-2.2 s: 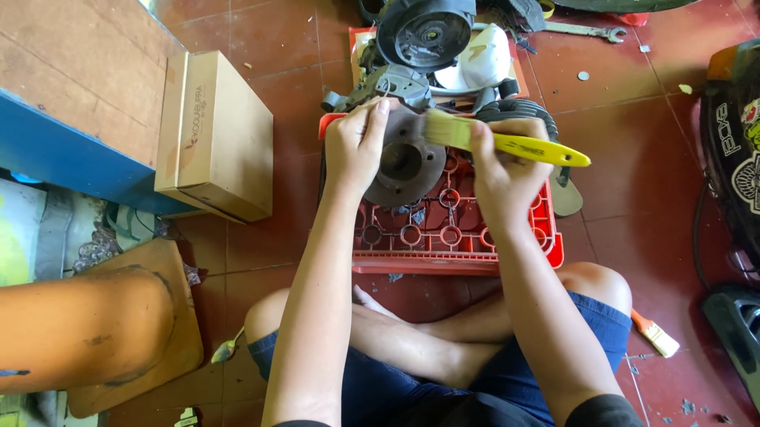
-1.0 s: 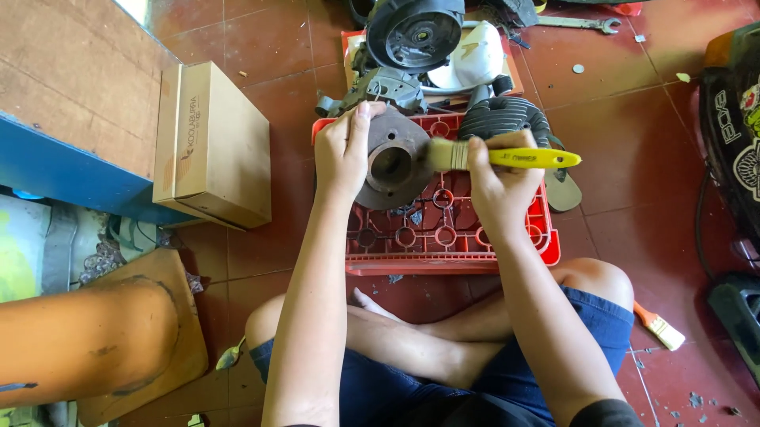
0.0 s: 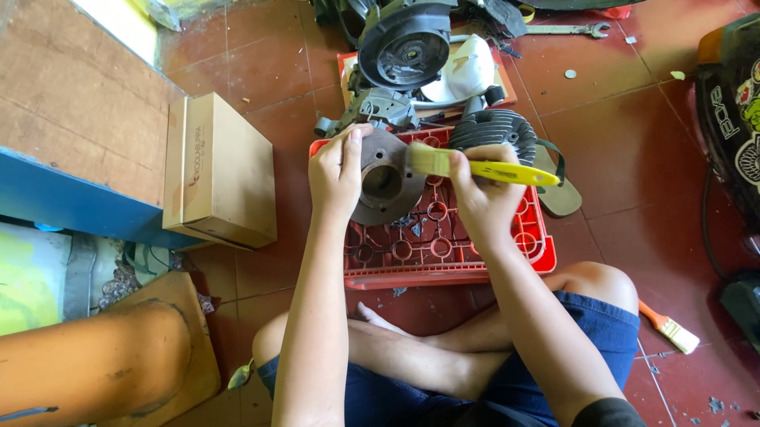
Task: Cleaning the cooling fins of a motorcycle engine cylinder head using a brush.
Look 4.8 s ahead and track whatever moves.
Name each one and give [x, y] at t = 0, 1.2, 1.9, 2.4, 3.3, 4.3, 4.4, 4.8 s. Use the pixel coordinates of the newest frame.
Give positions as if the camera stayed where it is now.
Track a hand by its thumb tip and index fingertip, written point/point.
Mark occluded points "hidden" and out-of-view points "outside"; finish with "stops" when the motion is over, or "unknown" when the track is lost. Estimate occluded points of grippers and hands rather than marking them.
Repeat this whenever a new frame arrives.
yellow-handled paintbrush: [481, 168] [477, 187] [464, 179] [456, 183] [464, 188] [481, 200] stops
left hand: [355, 132]/[372, 127] [369, 138]/[372, 130] [341, 172]/[344, 140] [337, 175]/[343, 142] [329, 188]/[343, 146] stops
right hand: [454, 151]/[462, 152] [456, 172]/[464, 175] [438, 167]/[449, 167] [433, 170]/[444, 170] [444, 175]/[453, 177] [460, 183]/[468, 187] [459, 177]/[466, 181] [464, 177]/[471, 184]

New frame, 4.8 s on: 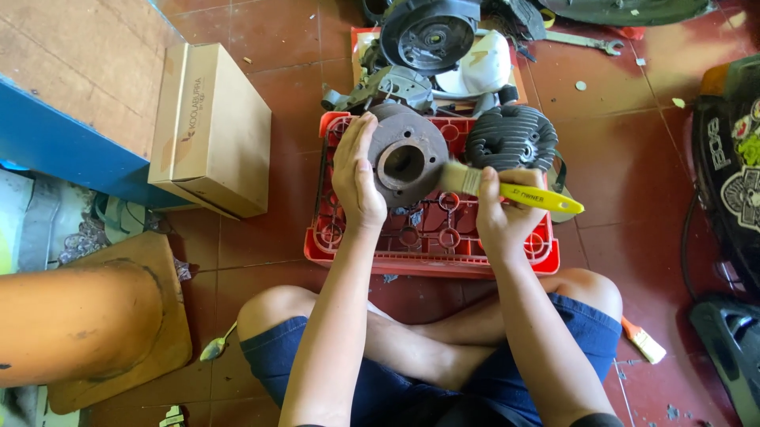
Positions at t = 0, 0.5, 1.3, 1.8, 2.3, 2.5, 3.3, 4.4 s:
yellow-handled paintbrush: [509, 191] [509, 189] [507, 198] [493, 203] [482, 199] [476, 203] [467, 205] [435, 192]
left hand: [361, 158]/[378, 118] [363, 159]/[378, 119] [363, 159]/[378, 118] [362, 158]/[377, 118] [365, 158]/[377, 118] [362, 158]/[376, 118] [364, 166]/[374, 122] [362, 180]/[354, 146]
right hand: [493, 169]/[499, 177] [487, 169]/[493, 177] [488, 177]/[496, 185] [472, 183]/[481, 188] [460, 180]/[469, 184] [455, 189]/[464, 190] [444, 194]/[457, 192] [409, 188]/[415, 180]

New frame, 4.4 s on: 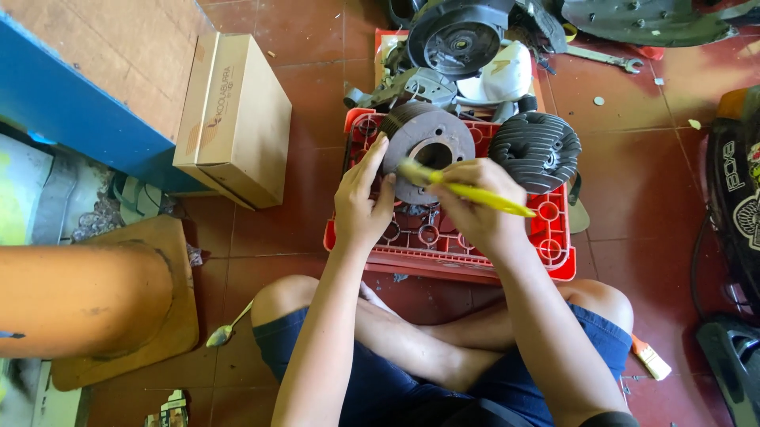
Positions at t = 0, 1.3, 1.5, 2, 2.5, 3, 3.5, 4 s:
yellow-handled paintbrush: [464, 191] [507, 128] [496, 154] [520, 164] [528, 153] [517, 168] [515, 187] [517, 195]
left hand: [390, 175]/[387, 140] [390, 175]/[388, 138] [409, 151]/[407, 117] [414, 133]/[425, 110] stops
right hand: [438, 185]/[446, 177] [473, 113]/[483, 115] [466, 141]/[485, 142] [493, 145]/[503, 152] [502, 131]/[513, 138] [491, 145]/[501, 156] [497, 161]/[507, 172] [506, 172]/[511, 184]

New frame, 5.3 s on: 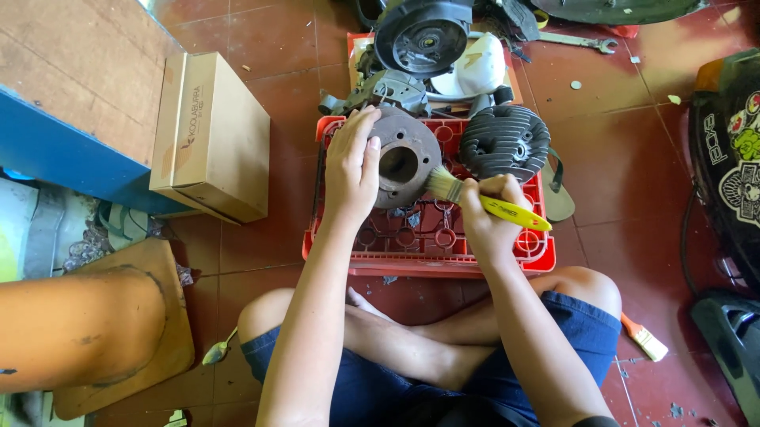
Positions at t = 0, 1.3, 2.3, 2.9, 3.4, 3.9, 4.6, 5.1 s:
yellow-handled paintbrush: [487, 203] [473, 217] [460, 216] [444, 218] [435, 223] [438, 231] [410, 196] [403, 181]
left hand: [375, 137]/[380, 109] [378, 157]/[368, 121] [367, 186]/[349, 146] [349, 187]/[347, 152] [356, 187]/[349, 156] [354, 186]/[349, 154] [343, 197]/[340, 152] [342, 197]/[336, 154]
right hand: [475, 180]/[478, 192] [460, 190]/[464, 202] [446, 191]/[455, 199] [426, 197]/[436, 205] [420, 200]/[430, 210] [424, 208]/[430, 218] [391, 172]/[400, 183] [386, 155]/[396, 170]

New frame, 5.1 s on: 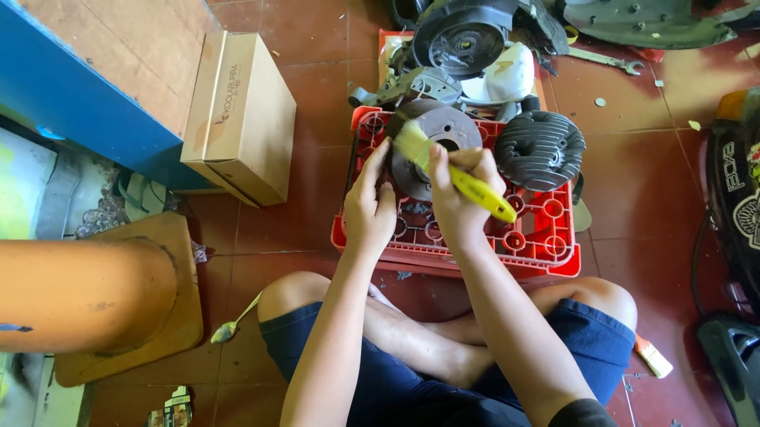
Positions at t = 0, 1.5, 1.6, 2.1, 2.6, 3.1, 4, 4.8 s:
yellow-handled paintbrush: [452, 174] [441, 213] [436, 218] [443, 185] [473, 156] [505, 123] [536, 152] [524, 157]
left hand: [384, 185]/[388, 141] [396, 168]/[404, 142] [394, 169]/[403, 141] [397, 166]/[403, 141] [395, 167]/[404, 141] [402, 166]/[406, 141] [414, 153]/[419, 129] [412, 151]/[416, 126]
right hand: [439, 147]/[447, 163] [428, 201]/[437, 199] [440, 202]/[431, 203] [439, 164]/[439, 164] [451, 154]/[467, 143] [479, 125]/[488, 114] [515, 134]/[530, 143] [505, 138]/[515, 143]

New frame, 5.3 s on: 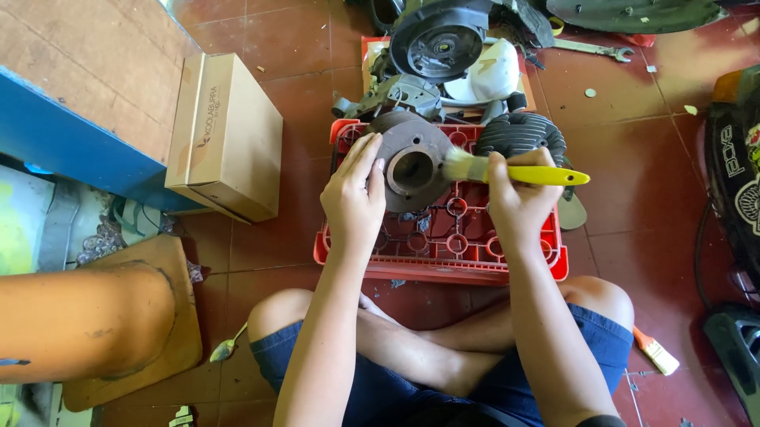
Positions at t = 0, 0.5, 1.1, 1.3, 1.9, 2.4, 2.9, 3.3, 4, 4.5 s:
yellow-handled paintbrush: [513, 172] [519, 183] [507, 182] [512, 193] [432, 178] [430, 137] [466, 127] [465, 144] [439, 154] [423, 179]
left hand: [379, 159]/[381, 134] [379, 157]/[380, 131] [371, 157]/[382, 133] [374, 159]/[381, 132] [354, 167]/[367, 135] [360, 168]/[372, 143] [368, 168]/[371, 144] [368, 168]/[368, 139] [361, 171]/[377, 142] [359, 166]/[372, 138]
right hand: [497, 152]/[506, 160] [504, 162]/[510, 170] [489, 164]/[497, 168] [497, 169]/[503, 179] [404, 180]/[416, 168] [412, 142]/[426, 130] [436, 130]/[449, 119] [430, 151]/[444, 135] [416, 156]/[426, 139] [400, 190]/[410, 176]

